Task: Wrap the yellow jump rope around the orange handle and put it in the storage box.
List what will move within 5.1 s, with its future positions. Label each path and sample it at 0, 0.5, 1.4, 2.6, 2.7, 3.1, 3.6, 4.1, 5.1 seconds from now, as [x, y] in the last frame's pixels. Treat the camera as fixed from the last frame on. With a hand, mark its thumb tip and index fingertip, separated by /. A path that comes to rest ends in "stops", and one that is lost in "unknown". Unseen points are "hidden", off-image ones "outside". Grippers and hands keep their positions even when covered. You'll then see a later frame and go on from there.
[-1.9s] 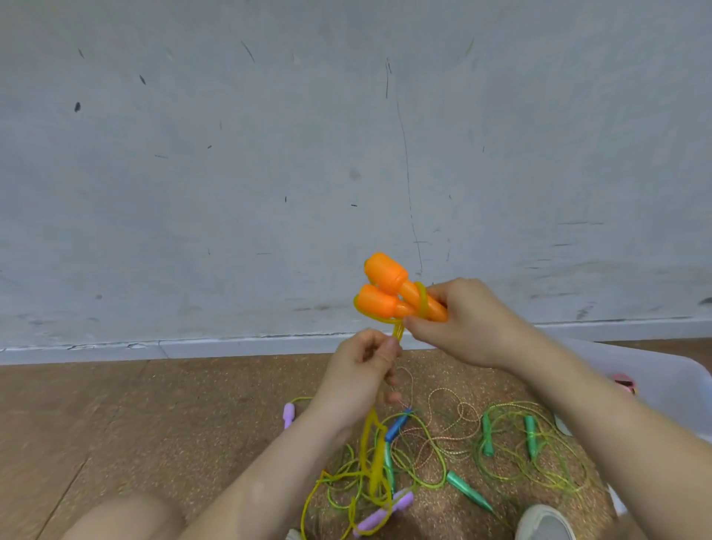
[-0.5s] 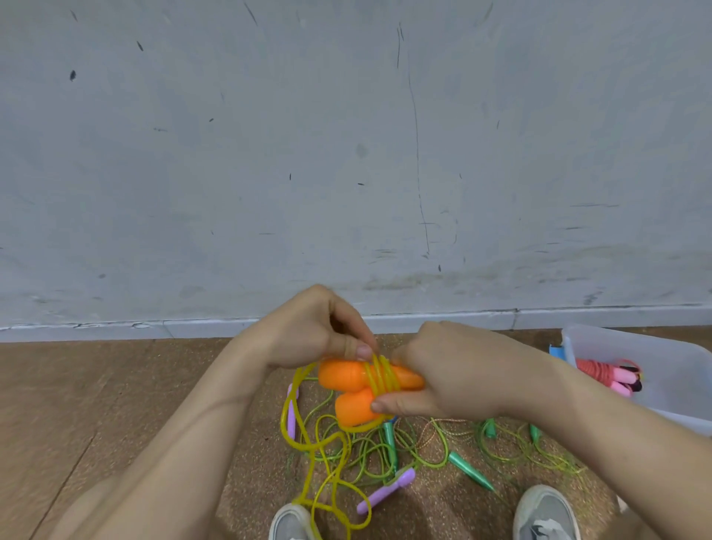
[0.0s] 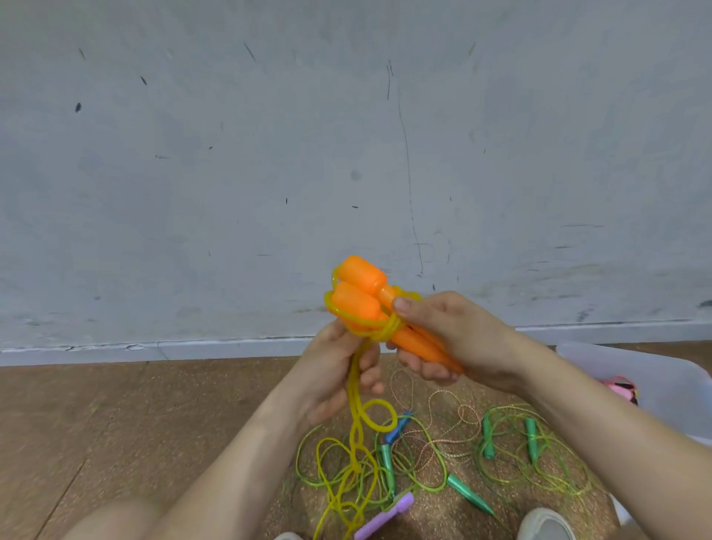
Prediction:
yellow jump rope with orange handles: [384, 314] [400, 297] [389, 366] [405, 375] [401, 348] [393, 321] [398, 309] [406, 303] [394, 383]
left hand: [386, 320]/[389, 336] [383, 317]/[382, 323] [371, 355]/[383, 349] [399, 388]/[375, 379] [400, 362]/[395, 363] [418, 347]/[426, 313] [391, 330]/[401, 351] [374, 388]/[386, 363] [405, 348]/[405, 362]
right hand: [386, 304]/[396, 353] [404, 284]/[401, 324] [391, 372]/[401, 386] [419, 371]/[444, 396] [406, 349]/[421, 384] [416, 309]/[392, 352] [417, 273]/[407, 340] [430, 274]/[440, 313] [393, 305]/[416, 342]

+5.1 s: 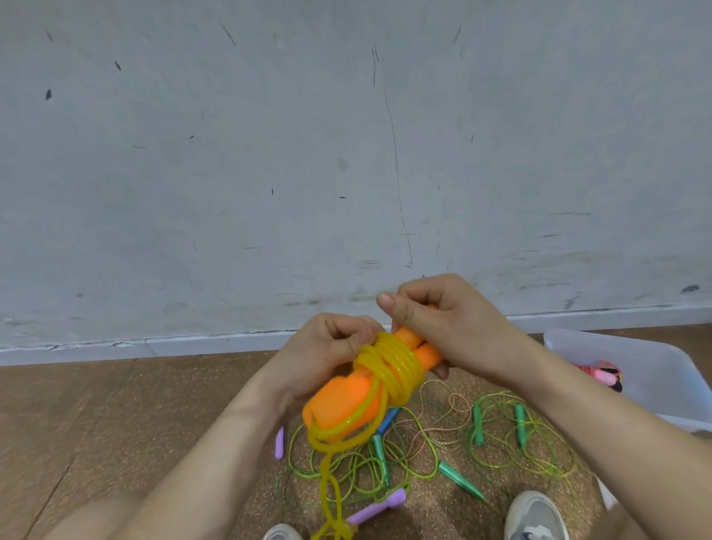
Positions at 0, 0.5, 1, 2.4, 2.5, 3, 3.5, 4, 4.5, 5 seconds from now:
yellow jump rope with orange handles: [380, 373] [379, 306] [380, 329] [366, 313] [363, 328] [385, 325] [365, 386] [386, 346] [399, 353] [374, 426]
left hand: [391, 337]/[392, 351] [397, 325]/[409, 335] [379, 410]/[384, 386] [405, 354]/[406, 355] [400, 358]/[393, 349] [379, 350]/[366, 350] [368, 339]/[374, 338] [374, 302]/[361, 307] [369, 380]/[380, 354] [346, 393]/[342, 401]
right hand: [378, 294]/[403, 331] [422, 256]/[413, 299] [391, 284]/[410, 303] [386, 304]/[393, 292] [377, 323]/[381, 306] [378, 318]/[377, 296] [374, 333]/[353, 317] [360, 313]/[361, 303] [387, 388]/[345, 307] [377, 436]/[350, 372]

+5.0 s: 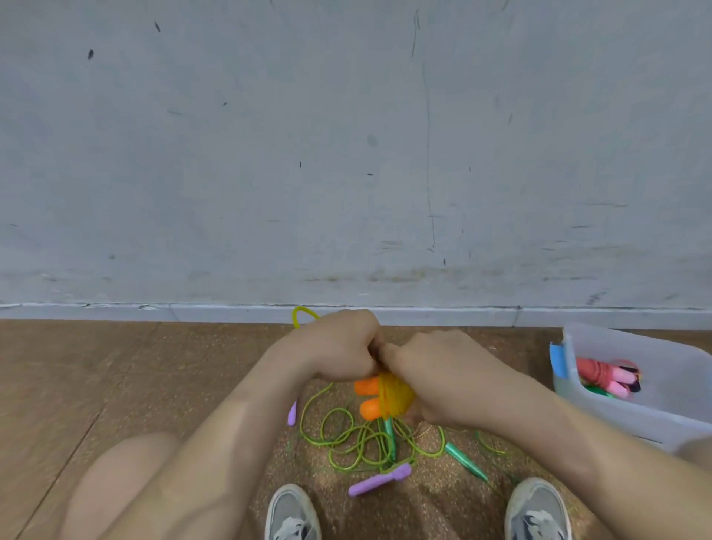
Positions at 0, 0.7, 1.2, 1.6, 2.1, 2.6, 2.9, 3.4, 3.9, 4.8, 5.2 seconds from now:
yellow jump rope with orange handles: [392, 395] [397, 313] [411, 293] [418, 311] [418, 317] [359, 274] [378, 292] [405, 321] [416, 360] [432, 333] [435, 332]
left hand: [365, 362]/[362, 370] [388, 297]/[373, 293] [387, 284]/[362, 288] [391, 266]/[394, 272] [387, 261]/[389, 275] [398, 288]/[364, 268] [414, 325]/[415, 281] [389, 327]/[392, 317] [398, 365]/[419, 339] [415, 349]/[417, 330] [429, 348]/[427, 330]
right hand: [394, 405]/[371, 343] [382, 327]/[409, 298] [391, 313]/[429, 285] [394, 310]/[396, 251] [398, 312]/[378, 257] [415, 248]/[401, 250] [389, 298]/[372, 298] [423, 339]/[391, 288] [450, 354]/[395, 335] [403, 308]/[403, 291] [425, 306]/[389, 284]

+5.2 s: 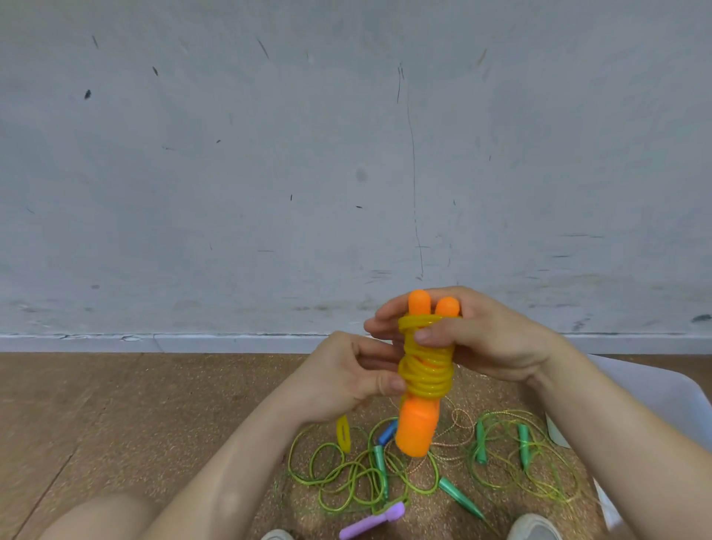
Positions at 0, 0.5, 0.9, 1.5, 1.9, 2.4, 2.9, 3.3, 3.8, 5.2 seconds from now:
yellow jump rope with orange handles: [425, 370] [421, 367] [408, 327] [412, 325] [394, 334] [397, 339] [400, 337] [410, 342] [415, 354] [399, 372]
left hand: [420, 386]/[417, 366] [398, 397]/[398, 343] [356, 367]/[395, 310] [360, 321]/[390, 303] [372, 324]/[388, 318] [375, 334]/[391, 333] [384, 382]/[365, 375] [385, 359]/[394, 332] [368, 346]/[393, 343] [346, 326]/[352, 321]
right hand: [414, 344]/[379, 321] [401, 336]/[394, 358] [410, 354]/[391, 338] [415, 360]/[395, 342] [377, 380]/[384, 330] [377, 380]/[403, 339] [397, 357]/[418, 331] [401, 357]/[417, 346] [404, 373]/[414, 365] [392, 407]/[391, 369]

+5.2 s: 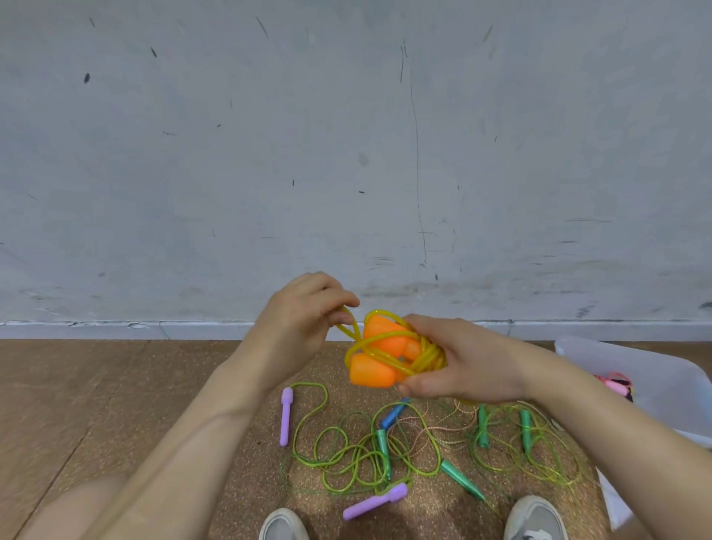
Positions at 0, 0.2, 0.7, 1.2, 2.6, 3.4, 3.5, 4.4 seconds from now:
yellow jump rope with orange handles: [400, 353] [404, 372] [368, 360] [358, 390] [421, 317] [679, 339] [689, 332] [612, 400]
left hand: [348, 308]/[354, 304] [328, 294]/[354, 292] [362, 290]/[369, 279] [370, 306]/[377, 304] [410, 303]/[396, 288] [663, 363]/[632, 324] [667, 338]/[644, 319] [589, 393]/[591, 386]
right hand: [393, 387]/[392, 350] [391, 406]/[388, 368] [370, 394]/[378, 345] [387, 393]/[383, 375] [418, 291]/[402, 292] outside outside [639, 404]/[634, 391]

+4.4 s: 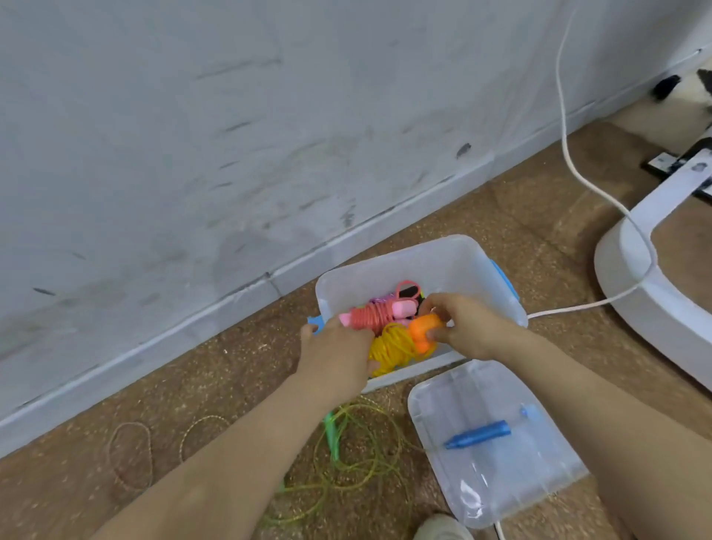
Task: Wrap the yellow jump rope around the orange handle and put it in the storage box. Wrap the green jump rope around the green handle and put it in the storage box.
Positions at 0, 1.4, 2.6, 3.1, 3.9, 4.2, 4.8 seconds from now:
left hand: [368, 355]/[371, 339] outside/[303, 475] unknown
right hand: [426, 333]/[417, 316] [345, 499]/[324, 446] unknown

